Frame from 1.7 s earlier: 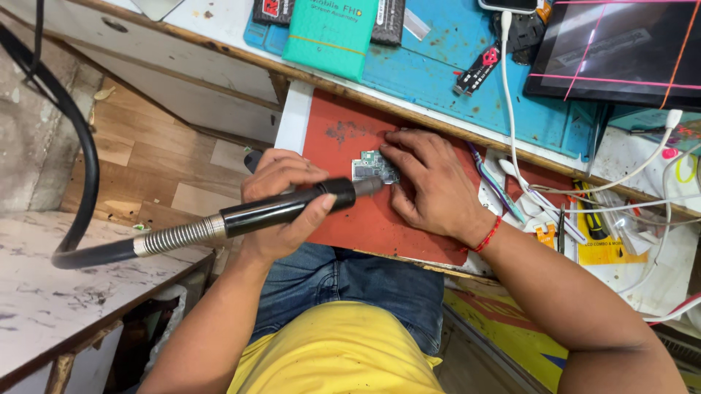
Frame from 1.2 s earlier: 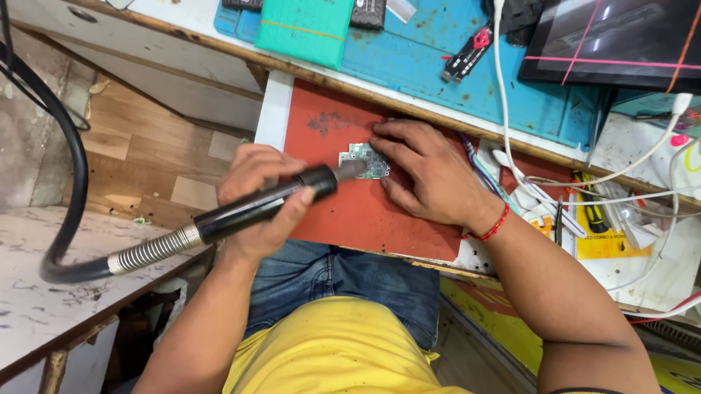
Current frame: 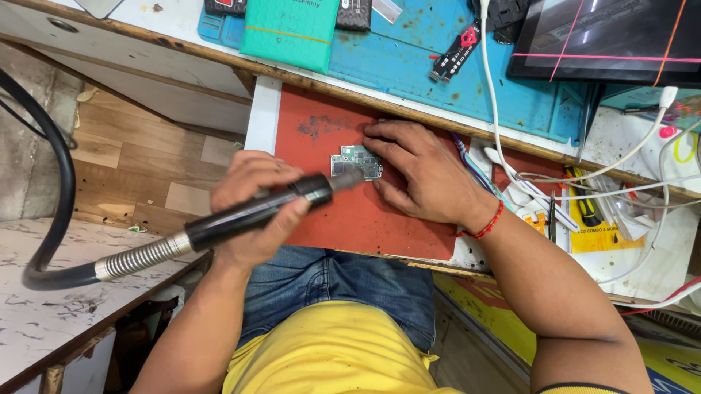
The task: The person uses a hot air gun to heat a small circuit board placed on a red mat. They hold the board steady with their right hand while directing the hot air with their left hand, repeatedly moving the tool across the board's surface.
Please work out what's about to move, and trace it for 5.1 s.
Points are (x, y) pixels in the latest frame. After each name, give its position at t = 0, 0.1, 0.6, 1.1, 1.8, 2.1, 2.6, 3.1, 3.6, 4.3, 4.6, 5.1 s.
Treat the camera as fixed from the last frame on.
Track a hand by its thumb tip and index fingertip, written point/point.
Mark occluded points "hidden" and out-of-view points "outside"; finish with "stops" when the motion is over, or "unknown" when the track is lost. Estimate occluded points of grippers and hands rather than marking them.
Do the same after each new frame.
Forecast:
black hot air gun: (239, 219) (227, 211) (229, 207) (231, 208) (225, 212) (223, 211) (226, 219) (228, 213) (236, 217) (244, 211) (235, 212) (240, 216)
left hand: (306, 199)/(292, 177) (301, 193)/(287, 174) (302, 190)/(287, 172) (301, 191)/(287, 172) (296, 192)/(283, 174) (291, 189)/(278, 174) (293, 193)/(281, 176) (292, 191)/(278, 171) (301, 194)/(287, 173) (310, 194)/(294, 169) (303, 190)/(287, 169) (306, 194)/(291, 172)

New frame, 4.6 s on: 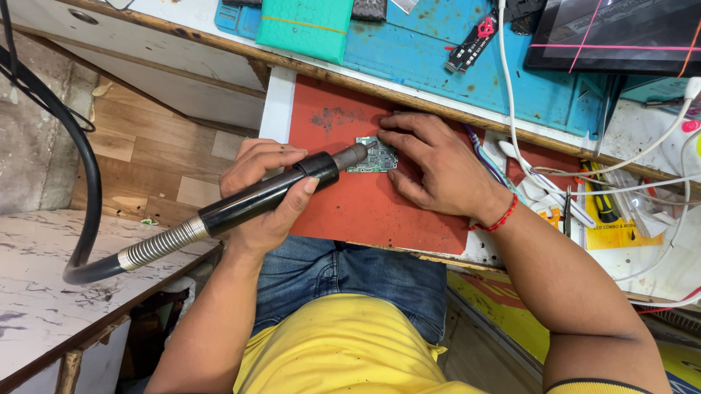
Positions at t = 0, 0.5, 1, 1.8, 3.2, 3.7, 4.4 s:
black hot air gun: (250, 201) (254, 205) (252, 205) (227, 209) (239, 201) (250, 204) (240, 207)
left hand: (317, 180)/(301, 159) (320, 185)/(305, 163) (319, 185)/(303, 163) (297, 183)/(287, 170) (305, 175)/(290, 160) (316, 181)/(300, 162) (306, 185)/(296, 168)

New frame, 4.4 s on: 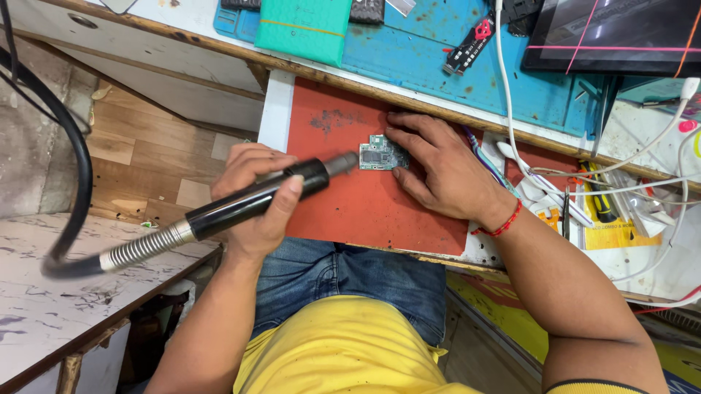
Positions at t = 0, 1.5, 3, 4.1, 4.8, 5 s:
small green circuit board: (383, 154) (382, 166) (374, 168) (380, 165) stops
right hand: (398, 175)/(386, 129) (399, 184)/(391, 137) (400, 183)/(386, 137) (385, 188)/(397, 146) (404, 174)/(388, 133) (406, 178)/(386, 139)

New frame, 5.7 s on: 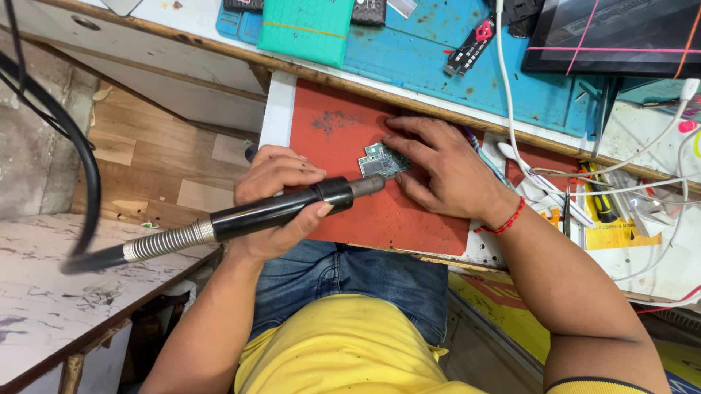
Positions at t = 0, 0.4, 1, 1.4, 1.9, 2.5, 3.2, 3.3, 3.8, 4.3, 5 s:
black hot air gun: (263, 213) (265, 207) (260, 210) (269, 211) (260, 213) (246, 204) (258, 201) (264, 208) (268, 217) (267, 218) (264, 211)
left hand: (323, 197)/(311, 173) (330, 192)/(313, 168) (328, 192)/(310, 165) (331, 195)/(312, 167) (323, 190)/(308, 167) (313, 185)/(299, 168) (323, 191)/(311, 169) (327, 192)/(312, 169) (332, 202)/(317, 177) (329, 196)/(313, 171) (329, 194)/(313, 170)
right hand: (405, 181)/(386, 142) (401, 178)/(392, 132) stops

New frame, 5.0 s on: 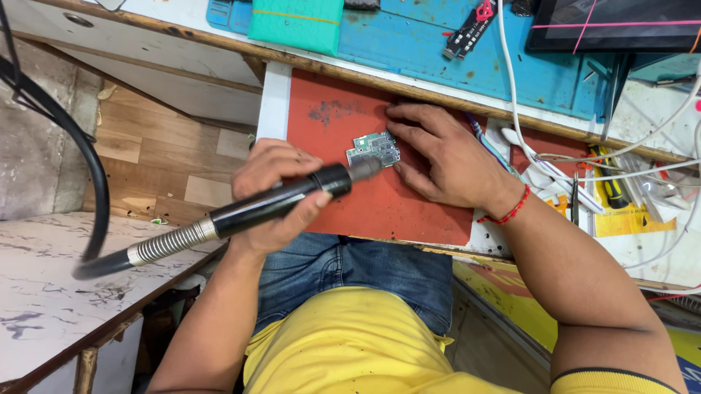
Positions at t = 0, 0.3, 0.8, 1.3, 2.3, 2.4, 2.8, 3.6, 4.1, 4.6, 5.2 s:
black hot air gun: (261, 207) (264, 213) (255, 213) (238, 208) (252, 194) (263, 201) (258, 195) (262, 209) (258, 211) (268, 211) (259, 198)
left hand: (326, 189)/(309, 165) (327, 192)/(311, 168) (312, 188)/(300, 171) (298, 179)/(290, 166) (318, 180)/(303, 157) (322, 182)/(304, 157) (326, 184)/(307, 161) (321, 188)/(306, 166) (314, 187)/(302, 168) (330, 190)/(313, 167) (327, 187)/(311, 164)

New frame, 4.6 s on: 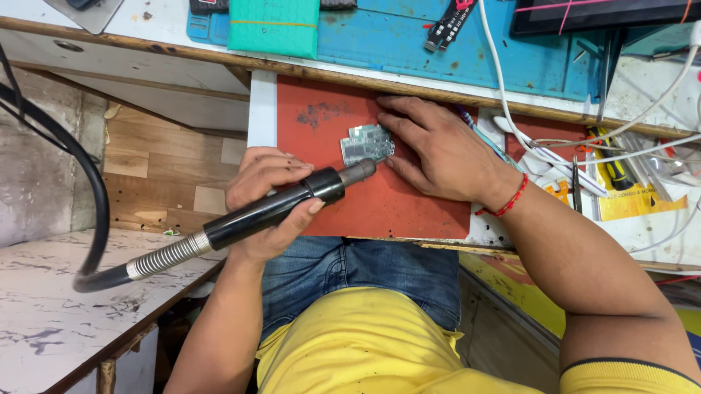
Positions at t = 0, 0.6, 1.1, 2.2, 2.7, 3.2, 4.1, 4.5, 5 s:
black hot air gun: (255, 217) (245, 204) (242, 216) (227, 211) (231, 211) (233, 212) (231, 216) (236, 222) (321, 186)
left hand: (315, 191)/(297, 169) (312, 189)/(295, 167) (302, 193)/(289, 174) (281, 173)/(268, 161) (287, 175)/(273, 165) (293, 180)/(279, 169) (291, 187)/(280, 174) (295, 195)/(283, 176) (272, 209)/(280, 169)
right hand: (394, 164)/(380, 116) (397, 168)/(377, 121) (393, 164)/(380, 118) (391, 162)/(385, 119) (391, 162)/(385, 119) (391, 162)/(385, 118) (381, 183)/(402, 143) (385, 184)/(387, 135) (389, 183)/(377, 140)

